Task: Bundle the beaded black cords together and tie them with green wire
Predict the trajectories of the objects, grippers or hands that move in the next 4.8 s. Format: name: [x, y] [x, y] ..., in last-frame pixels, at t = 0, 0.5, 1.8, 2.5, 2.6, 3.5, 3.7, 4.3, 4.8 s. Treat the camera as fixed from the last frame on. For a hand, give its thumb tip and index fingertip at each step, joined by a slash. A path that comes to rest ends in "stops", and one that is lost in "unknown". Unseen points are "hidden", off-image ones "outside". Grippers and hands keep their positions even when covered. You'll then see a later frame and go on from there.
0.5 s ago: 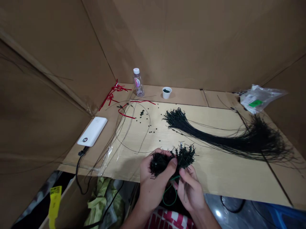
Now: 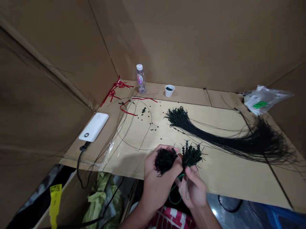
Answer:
left hand: [180, 158]/[176, 155] [178, 158]/[173, 153] [183, 160]/[181, 160] [180, 157]/[177, 158] [179, 156]/[176, 157] [184, 163]/[179, 160] [185, 164]/[178, 159] [184, 162]/[179, 159] [177, 157]/[173, 155]

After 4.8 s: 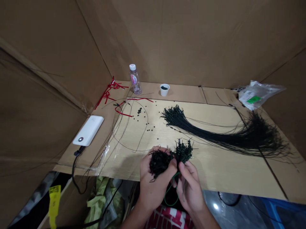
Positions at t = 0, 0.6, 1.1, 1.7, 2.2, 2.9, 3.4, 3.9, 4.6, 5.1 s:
left hand: [173, 157]/[169, 156] [175, 157]/[167, 157] [174, 155]/[166, 154] [177, 162]/[175, 158] [177, 164]/[173, 162] [177, 162]/[177, 159] [178, 160]/[174, 161] [173, 158]/[167, 157] [169, 153]/[164, 152] [172, 156]/[169, 151]
right hand: [179, 163]/[178, 165] [178, 163]/[175, 163] [177, 165]/[176, 167] [177, 165]/[175, 166] [177, 167]/[174, 168] [175, 164]/[171, 166] [176, 164]/[172, 163] [177, 160]/[175, 166] [174, 161]/[171, 162] [174, 160]/[173, 162]

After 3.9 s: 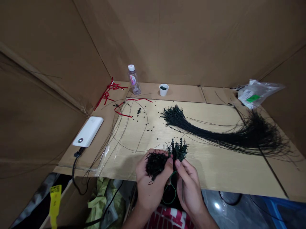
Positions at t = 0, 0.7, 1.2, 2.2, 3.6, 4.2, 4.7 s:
left hand: [172, 158]/[166, 157] [168, 153]/[163, 152] [172, 156]/[168, 151] [170, 156]/[167, 152] [167, 161]/[163, 156] [167, 161]/[163, 154] [171, 160]/[171, 161]
right hand: [176, 160]/[174, 166] [173, 161]/[170, 162] [174, 160]/[172, 162] [178, 159]/[177, 167] [174, 165]/[170, 162] [173, 167]/[171, 160] [175, 164]/[174, 160]

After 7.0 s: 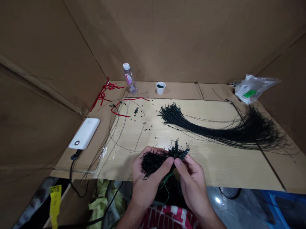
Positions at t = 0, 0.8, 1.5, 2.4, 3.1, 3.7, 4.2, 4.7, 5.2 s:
left hand: [170, 157]/[164, 158] [168, 158]/[166, 158] [167, 156]/[162, 157] [165, 154]/[160, 153] [166, 156]/[164, 154] [168, 157]/[163, 157] [167, 158]/[163, 151] [168, 157]/[163, 157] [168, 158]/[161, 158]

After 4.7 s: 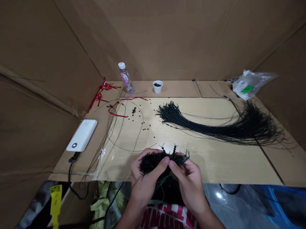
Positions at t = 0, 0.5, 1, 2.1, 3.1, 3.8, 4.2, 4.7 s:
bundle of beaded black cords with green wire: [160, 160] [160, 159] [157, 160] [156, 161] [154, 161] stops
left hand: [167, 157]/[161, 157] [166, 158]/[160, 158] [164, 156]/[157, 156] [163, 159]/[155, 159] stops

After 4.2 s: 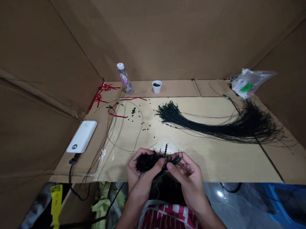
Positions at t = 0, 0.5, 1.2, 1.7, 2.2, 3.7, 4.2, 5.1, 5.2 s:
right hand: [168, 163]/[170, 161] [166, 163]/[168, 163] [165, 165]/[166, 161] [168, 162]/[167, 163] [169, 162]/[171, 158] [169, 162]/[170, 157] [167, 170]/[168, 163] [163, 163]/[166, 164] [162, 165]/[163, 159]

